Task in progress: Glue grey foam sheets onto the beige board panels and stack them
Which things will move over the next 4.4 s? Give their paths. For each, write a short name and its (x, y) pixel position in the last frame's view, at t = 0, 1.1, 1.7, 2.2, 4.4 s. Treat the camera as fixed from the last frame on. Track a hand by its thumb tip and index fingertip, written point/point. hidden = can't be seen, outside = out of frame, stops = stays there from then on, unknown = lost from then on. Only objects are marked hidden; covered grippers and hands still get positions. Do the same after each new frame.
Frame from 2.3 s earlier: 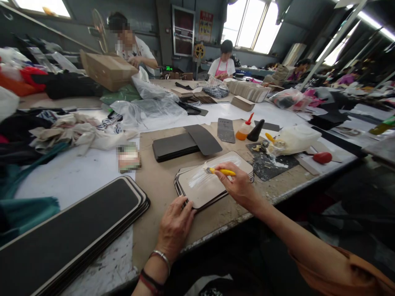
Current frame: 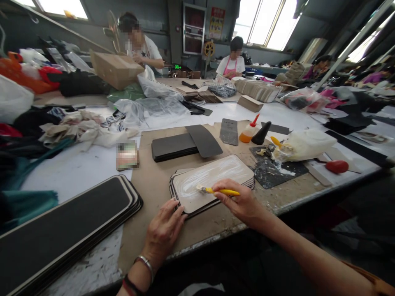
yellow-handled glue brush: (218, 192) (251, 164) (260, 157) (259, 169) (274, 193)
grey foam sheet: (204, 141) (204, 141) (204, 141) (204, 141) (220, 221)
right hand: (217, 193)/(213, 191) (249, 160)/(248, 162) (259, 154)/(258, 157) (256, 164)/(254, 169) (261, 195)/(259, 199)

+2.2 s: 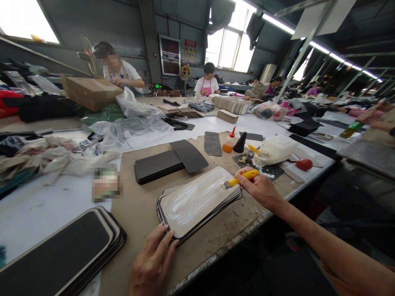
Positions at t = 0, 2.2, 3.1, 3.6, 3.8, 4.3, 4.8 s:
yellow-handled glue brush: (241, 179) (257, 199) (232, 170) (234, 174) (235, 178) (232, 177) (231, 178)
grey foam sheet: (189, 155) (213, 241) (202, 195) (201, 202) (199, 206) (197, 206) (195, 209)
beige board panel: (197, 200) (197, 200) (197, 200) (201, 202) (199, 206) (197, 206) (196, 209)
right hand: (237, 174)/(237, 180) (247, 203)/(247, 208) (226, 174)/(232, 175) (229, 178)/(233, 180) (228, 182)/(233, 185) stops

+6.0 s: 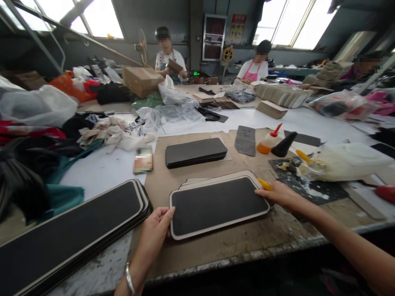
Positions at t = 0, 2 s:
yellow-handled glue brush: (265, 185) (217, 186)
grey foam sheet: (218, 206) (149, 209)
beige board panel: (218, 206) (144, 213)
left hand: (178, 208)/(174, 215) (59, 251)/(71, 251)
right hand: (255, 191)/(263, 195) (187, 185)/(201, 188)

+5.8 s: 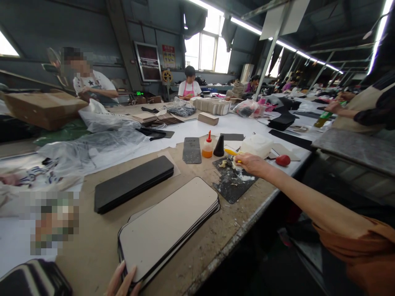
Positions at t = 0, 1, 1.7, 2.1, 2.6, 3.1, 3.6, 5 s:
yellow-handled glue brush: (235, 155) hidden (164, 209) (211, 184) (136, 271) (221, 201) (211, 186) (185, 231)

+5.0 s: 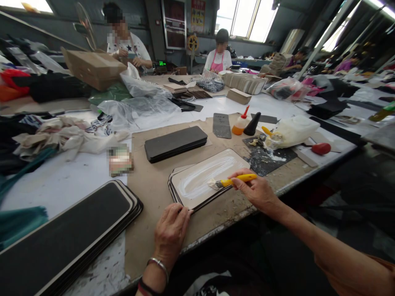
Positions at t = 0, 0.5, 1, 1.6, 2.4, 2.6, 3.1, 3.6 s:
yellow-handled glue brush: (233, 181) (265, 159) (251, 146) (209, 182) (252, 152) (240, 166) (264, 156) (234, 162)
left hand: (189, 213)/(190, 209) (186, 217)/(191, 210) (186, 214)/(189, 209) (186, 212)/(188, 209) (185, 214)/(187, 210) (182, 218)/(186, 213) stops
right hand: (233, 180)/(230, 181) (264, 156)/(261, 158) (246, 147)/(244, 149) (206, 177)/(207, 180) (249, 148)/(249, 150) (242, 159)/(241, 163) (261, 152)/(261, 155) (233, 159)/(233, 161)

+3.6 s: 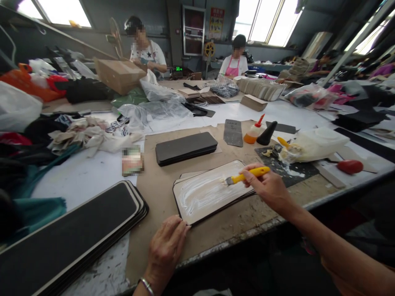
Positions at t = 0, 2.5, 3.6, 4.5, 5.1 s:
yellow-handled glue brush: (245, 176) (218, 141) (208, 123) (273, 147) (336, 202)
grey foam sheet: (186, 146) (188, 144) (182, 136) (212, 156) (247, 208)
left hand: (184, 228)/(188, 223) (184, 155)/(183, 156) (192, 153)/(193, 151) (173, 162)/(175, 156) (190, 204)/(193, 197)
right hand: (244, 172)/(243, 174) (216, 144)/(218, 145) (208, 124)/(208, 124) (265, 143)/(258, 132) (319, 170)/(310, 186)

